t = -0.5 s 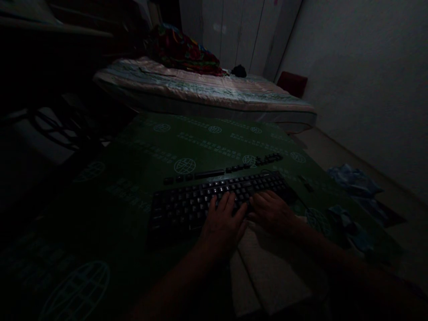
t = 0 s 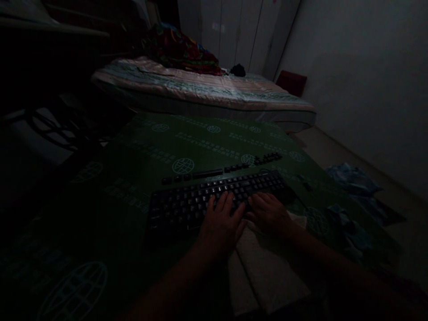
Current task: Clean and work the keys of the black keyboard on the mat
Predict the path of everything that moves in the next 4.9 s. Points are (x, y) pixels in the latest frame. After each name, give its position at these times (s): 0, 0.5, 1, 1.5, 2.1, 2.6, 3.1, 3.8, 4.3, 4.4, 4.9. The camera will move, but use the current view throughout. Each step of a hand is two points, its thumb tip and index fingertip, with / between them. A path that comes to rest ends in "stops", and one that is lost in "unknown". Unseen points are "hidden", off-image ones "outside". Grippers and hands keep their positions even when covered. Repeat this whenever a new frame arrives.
black keycap: hidden hidden hidden hidden (252, 219) (250, 225) stops
left hand: (244, 220)/(244, 205) (244, 220)/(244, 204) (243, 220)/(242, 204) (243, 221)/(242, 204) (244, 222)/(249, 212) (244, 226)/(250, 220) (243, 226)/(249, 226) (243, 226)/(248, 232) (247, 233)/(249, 229) (247, 232)/(251, 229) (248, 232)/(255, 228)
right hand: (245, 214)/(247, 205) (245, 214)/(247, 204) (251, 205)/(248, 203) (259, 198)/(253, 199) (255, 221)/(249, 221) (253, 225)/(244, 225) (255, 234)/(245, 226) (258, 238)/(253, 232) (257, 234)/(249, 230) (257, 233)/(249, 229) (254, 197)/(244, 186)

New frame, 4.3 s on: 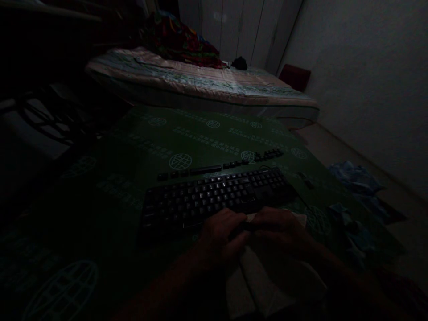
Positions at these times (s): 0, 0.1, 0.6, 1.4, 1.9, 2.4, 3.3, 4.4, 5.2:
black keycap: (249, 226) (248, 226) (249, 226) (247, 221) (245, 219) hidden hidden hidden hidden
left hand: (246, 233)/(248, 229) (245, 232)/(249, 228) (246, 232)/(253, 228) (244, 227)/(247, 225) (242, 224)/(246, 221) (241, 223)/(245, 211) (240, 221)/(247, 218) stops
right hand: (256, 234)/(247, 229) (255, 233)/(247, 229) (253, 195)/(243, 183) (260, 213)/(254, 207) (257, 225)/(251, 217) (261, 206)/(259, 200) (256, 199)/(254, 197) (256, 198)/(255, 200) (254, 198)/(251, 201)

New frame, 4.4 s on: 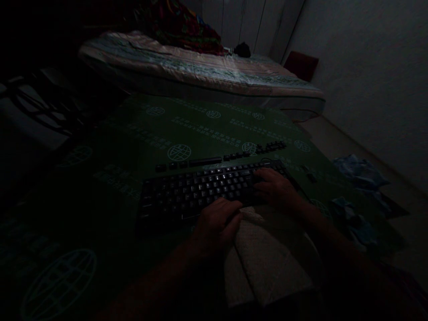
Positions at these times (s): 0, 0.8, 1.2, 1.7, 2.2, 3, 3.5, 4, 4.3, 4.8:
right hand: (256, 190)/(255, 193) (253, 191)/(251, 193) (251, 191)/(251, 194) (250, 190)/(252, 195) (251, 196)/(248, 196) (254, 199)/(252, 195) (247, 205)/(245, 193) (244, 205)/(243, 194) (248, 204)/(248, 191) (253, 199)/(254, 192)

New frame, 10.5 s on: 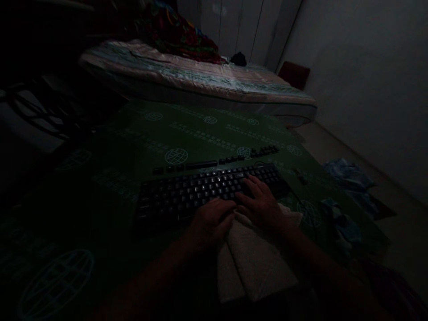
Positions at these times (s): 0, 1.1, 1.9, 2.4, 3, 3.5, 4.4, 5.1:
left hand: (232, 216)/(239, 212) (231, 215)/(238, 210) (237, 212)/(242, 203) stops
right hand: (238, 207)/(237, 196) (245, 201)/(246, 193) stops

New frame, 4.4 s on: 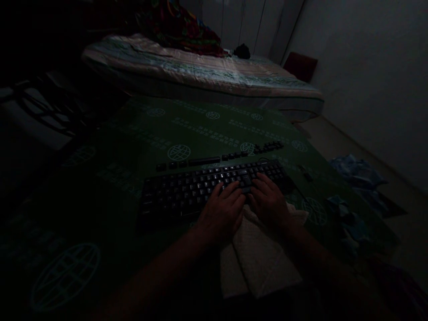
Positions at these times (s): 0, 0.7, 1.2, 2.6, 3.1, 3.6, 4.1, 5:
left hand: (243, 210)/(247, 201) (241, 210)/(246, 200) (242, 210)/(246, 200) (232, 206)/(239, 195) (228, 204)/(234, 195) stops
right hand: (250, 195)/(248, 192) (250, 195)/(247, 191) (250, 195)/(248, 192) (248, 199)/(245, 192) (247, 199)/(245, 191) (246, 200)/(246, 191) (246, 200)/(246, 190) (241, 204)/(239, 191)

